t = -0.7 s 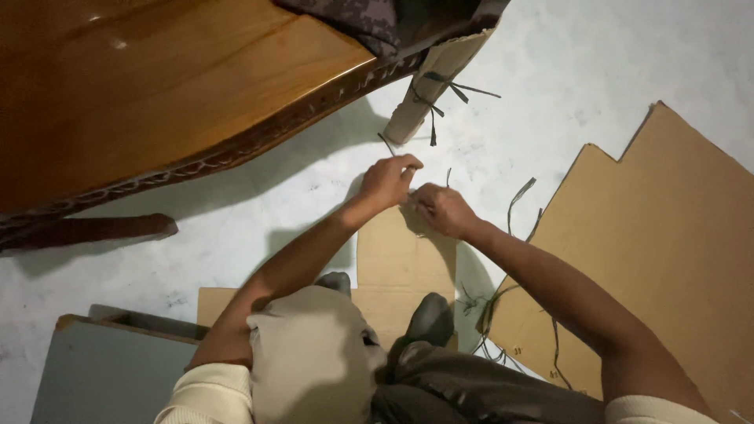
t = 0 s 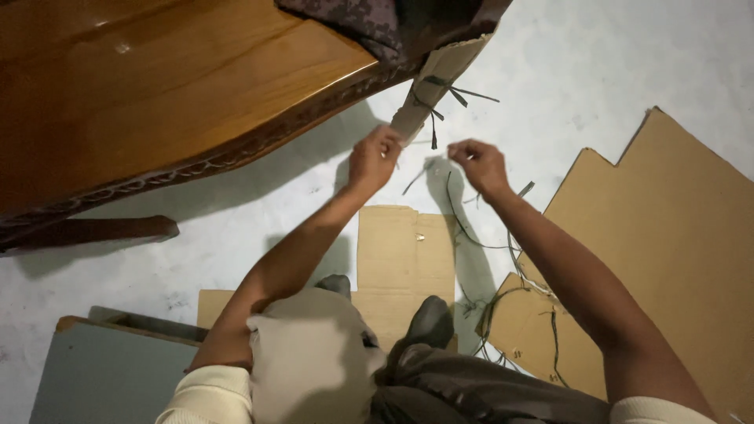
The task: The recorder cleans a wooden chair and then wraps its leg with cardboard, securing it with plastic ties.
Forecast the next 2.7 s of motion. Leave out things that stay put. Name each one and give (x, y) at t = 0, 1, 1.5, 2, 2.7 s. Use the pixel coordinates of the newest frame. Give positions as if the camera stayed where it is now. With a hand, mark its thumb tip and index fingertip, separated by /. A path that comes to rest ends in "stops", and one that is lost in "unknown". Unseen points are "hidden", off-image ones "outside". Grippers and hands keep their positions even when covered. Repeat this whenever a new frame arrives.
dark plastic tie strip: (429, 164) (413, 116) (411, 131) (411, 135) (414, 127)
left hand: (402, 145)/(399, 140) (391, 123)/(387, 123) (414, 136)/(414, 139) (413, 142)/(414, 139) (406, 147)/(412, 138)
right hand: (450, 153)/(450, 149) (443, 122)/(441, 120) (416, 150)/(415, 148) (414, 157)/(417, 156) (421, 130)/(423, 128)

